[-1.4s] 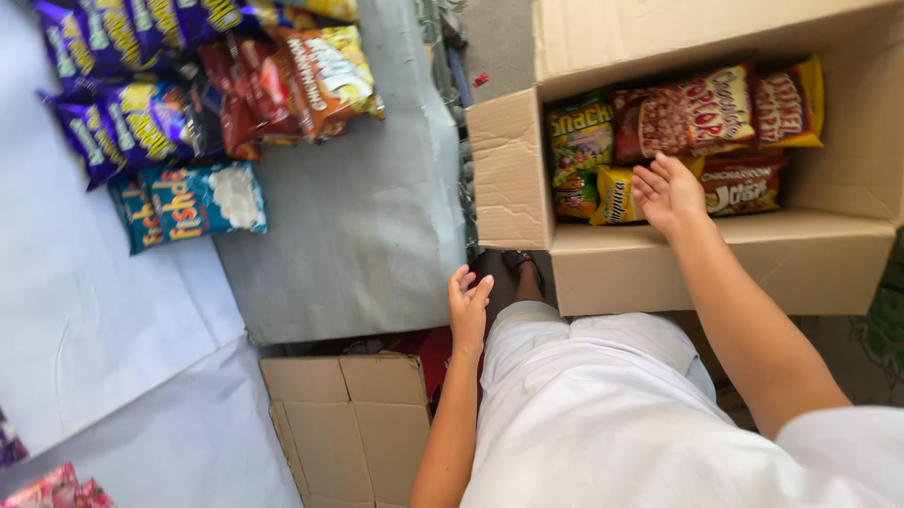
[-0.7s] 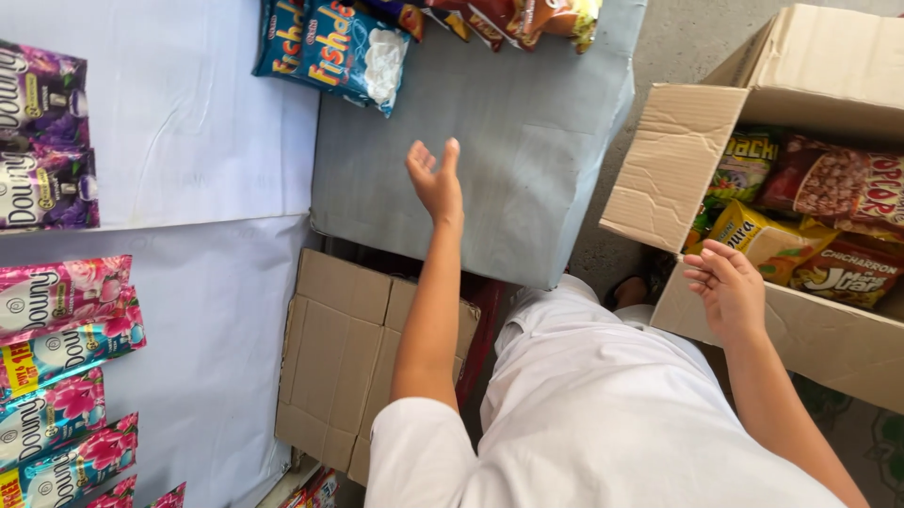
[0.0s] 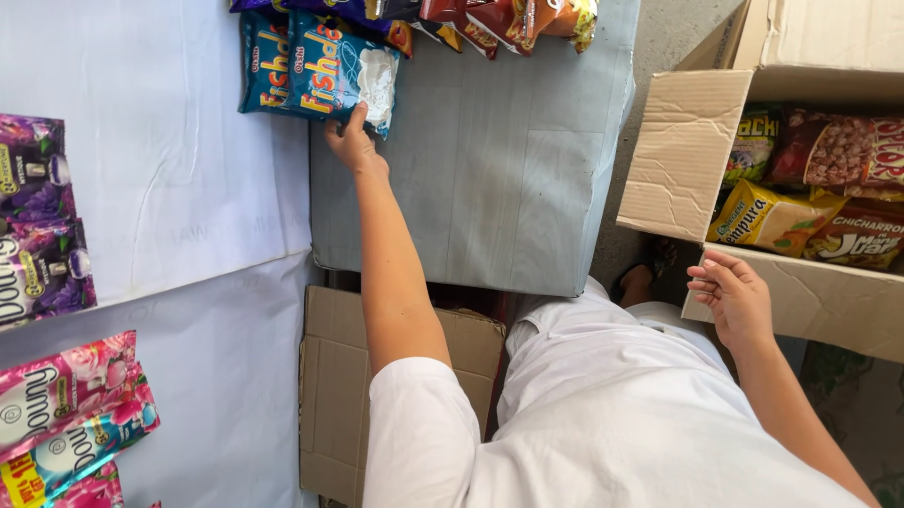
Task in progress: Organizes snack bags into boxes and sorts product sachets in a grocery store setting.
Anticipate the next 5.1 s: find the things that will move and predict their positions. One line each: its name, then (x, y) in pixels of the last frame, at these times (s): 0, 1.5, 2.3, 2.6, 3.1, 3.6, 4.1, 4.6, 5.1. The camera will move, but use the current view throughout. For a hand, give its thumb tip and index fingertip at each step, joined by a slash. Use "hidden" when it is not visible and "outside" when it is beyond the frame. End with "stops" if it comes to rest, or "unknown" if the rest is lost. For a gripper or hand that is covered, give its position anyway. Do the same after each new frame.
teal Fishda snack bag: (342, 73) (724, 230) (836, 185) (785, 184) (731, 196) (728, 203) (738, 204) stops
teal Fishda snack bag: (271, 66) (271, 66) (271, 66) (271, 66) (271, 66) (271, 66) (271, 66) (271, 66) (297, 83)
left hand: (364, 105)/(335, 107) (690, 253)/(683, 228) (679, 250)/(664, 240) (661, 267)/(649, 259) (655, 280)/(642, 274) (639, 280)/(628, 271) (527, 221)/(505, 212) (367, 139)/(332, 158) (304, 91)/(281, 111)
right hand: (711, 263)/(707, 256) (756, 261)/(759, 226) (850, 207)/(851, 188) (795, 200)/(802, 184) (742, 208)/(748, 194) (756, 214)/(783, 195) (797, 211)/(806, 199) (731, 263)/(734, 257) (714, 273)/(718, 262)

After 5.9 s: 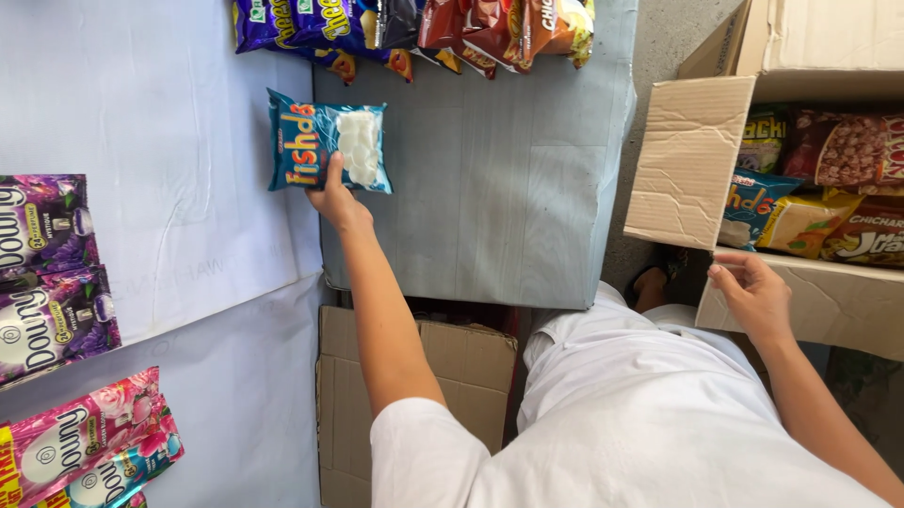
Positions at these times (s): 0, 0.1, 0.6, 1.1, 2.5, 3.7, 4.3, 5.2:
teal Fishda snack bag: (329, 145) (358, 156) (591, 192) (749, 238) (852, 235) (885, 228) stops
brown Mang Juan chicharron bag: (557, 28) (557, 28) (557, 28) (557, 28) (557, 28) (557, 28) outside (652, 111)
left hand: (339, 156)/(313, 158) (365, 170)/(339, 168) (587, 213)/(565, 181) (761, 267)/(743, 222) (710, 277)/(691, 266) (599, 100)/(553, 92) outside/(537, 2) (627, 131)/(612, 117)
right hand: (716, 268)/(718, 257) (714, 264)/(717, 254) (732, 254)/(732, 244) (780, 274)/(791, 245) (891, 227)/(878, 204) (874, 270)/(884, 257) (836, 317)/(844, 306) (823, 290)/(828, 276)

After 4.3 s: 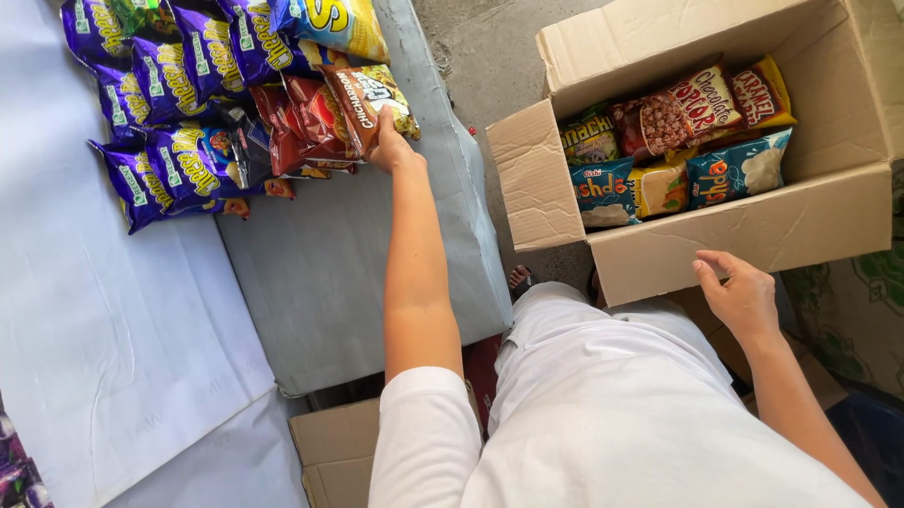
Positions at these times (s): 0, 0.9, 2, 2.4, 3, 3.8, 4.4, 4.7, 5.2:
brown Mang Juan chicharron bag: (370, 104) (479, 162) (691, 167) (713, 139) (683, 170) (673, 183) stops
red Piattos snack bag: (319, 117) (319, 117) (319, 117) (319, 117) (319, 117) (319, 117) (333, 120) (334, 122) (345, 134)
left hand: (384, 107)/(374, 112) (471, 182)/(460, 175) (624, 222)/(610, 209) (600, 246)/(590, 243) (600, 266)/(589, 267) (512, 248)/(495, 245) (355, 134)/(321, 165) (340, 124)/(309, 159) (342, 136)/(316, 161)
right hand: (696, 264)/(701, 252) (674, 247)/(676, 233) (705, 183)/(709, 157) (724, 147)/(732, 128) (689, 182)/(688, 160) (708, 172)/(736, 139) (675, 204)/(689, 188) (660, 223)/(674, 207) (652, 222)/(663, 205)

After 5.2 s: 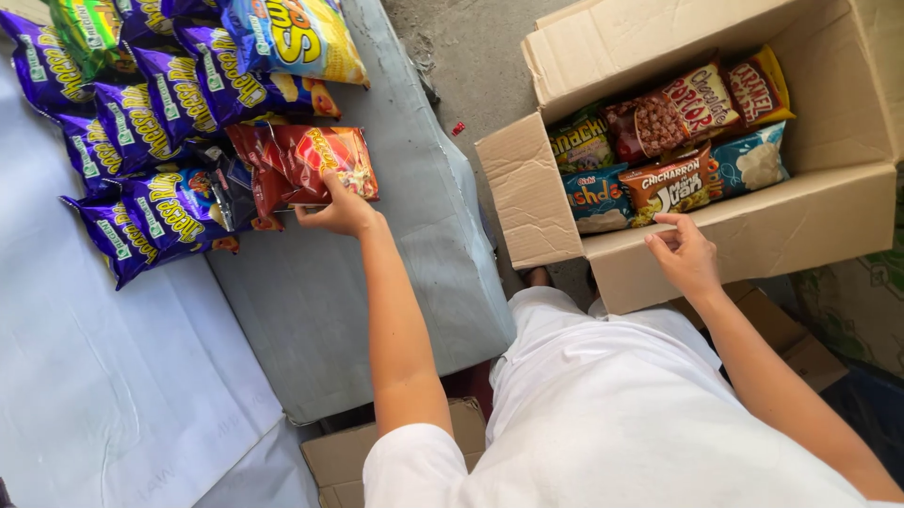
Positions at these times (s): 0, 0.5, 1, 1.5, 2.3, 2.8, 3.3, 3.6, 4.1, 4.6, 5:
red Piattos snack bag: (326, 164) (404, 211) (590, 239) (632, 231) (602, 139) (590, 140) stops
red Piattos snack bag: (263, 167) (263, 167) (263, 167) (263, 167) (263, 167) (263, 167) (263, 167) (263, 167) (283, 168) (295, 176) (338, 217)
left hand: (323, 172)/(299, 197) (394, 228)/(367, 238) (566, 248)/(529, 231) (610, 246)/(573, 230) (559, 310)/(535, 307) (547, 319)/(525, 317) (466, 288)/(449, 287) (388, 235)/(362, 242) (291, 177)/(266, 197) (300, 188)/(281, 200) (335, 234)/(317, 238)
right hand: (649, 237)/(659, 218) (650, 221)/(652, 207) (645, 224)/(635, 194) (653, 231)/(638, 198) (608, 138)/(613, 121) (593, 140)/(603, 117) (633, 148)/(653, 129) (656, 190)/(673, 173) (651, 221)/(666, 206) (646, 225)/(656, 212) (641, 219)/(647, 206)

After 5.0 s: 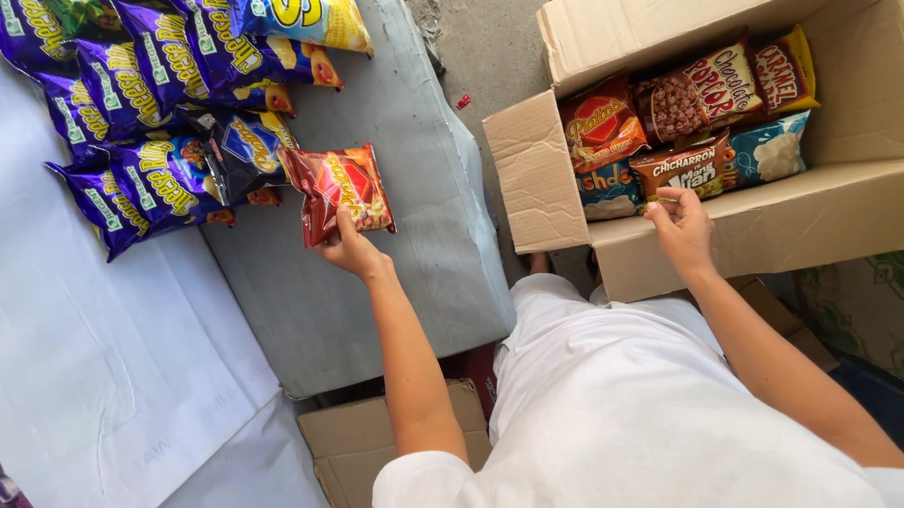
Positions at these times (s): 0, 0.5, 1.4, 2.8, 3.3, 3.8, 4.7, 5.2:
red Piattos snack bag: (340, 192) (460, 183) (703, 162) (782, 67) (774, 77) stops
navy and yellow Piattos bag: (250, 151) (250, 151) (250, 151) (250, 151) (250, 151) (250, 151) (251, 162) (324, 213)
left hand: (338, 209)/(319, 212) (437, 210)/(416, 202) (621, 221)/(605, 206) (579, 268)/(568, 263) (466, 251)/(447, 248) (319, 196)/(278, 219) (265, 173)/(250, 186) (321, 231)/(310, 239)
right hand: (652, 206)/(660, 192) (657, 187)/(659, 173) (732, 164)/(740, 118) (810, 68)/(845, 25) (745, 148)/(758, 129) (663, 218)/(672, 204) (645, 233)/(655, 216) (646, 218)/(654, 200)

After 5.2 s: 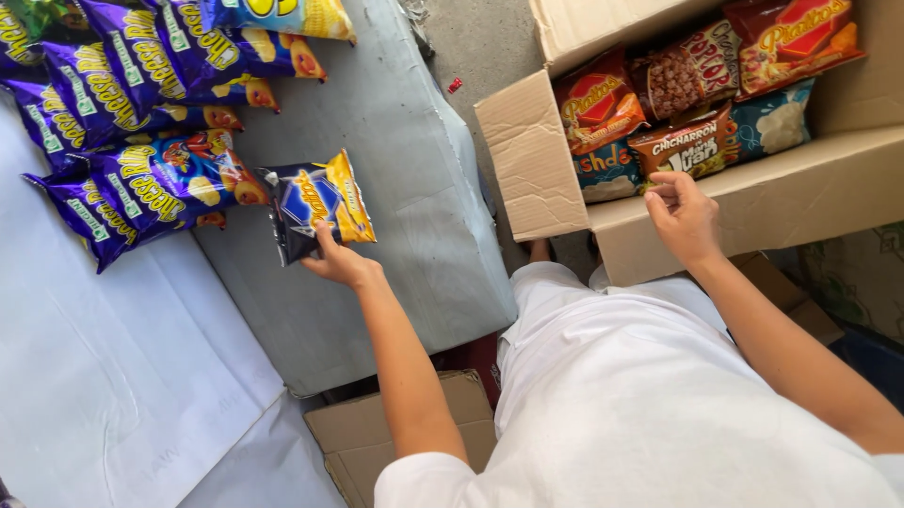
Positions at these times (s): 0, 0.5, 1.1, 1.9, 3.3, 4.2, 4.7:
navy and yellow Piattos bag: (316, 206) (517, 191) (651, 177) (791, 119) (776, 121) stops
purple Cheese Ring snack bag: (172, 181) (172, 181) (172, 181) (172, 181) (172, 181) (167, 180) (188, 208)
left hand: (315, 225)/(305, 234) (496, 216)/(470, 196) (626, 202)/(596, 176) (586, 230)/(560, 222) (339, 234)/(323, 238) (193, 176)/(187, 207) (205, 214)/(205, 217)
right hand: (649, 194)/(656, 176) (620, 186)/(627, 140) (678, 181)/(674, 138) (802, 112)/(765, 94) (667, 186)/(669, 181) (623, 227)/(627, 221) (627, 229)/(628, 222)

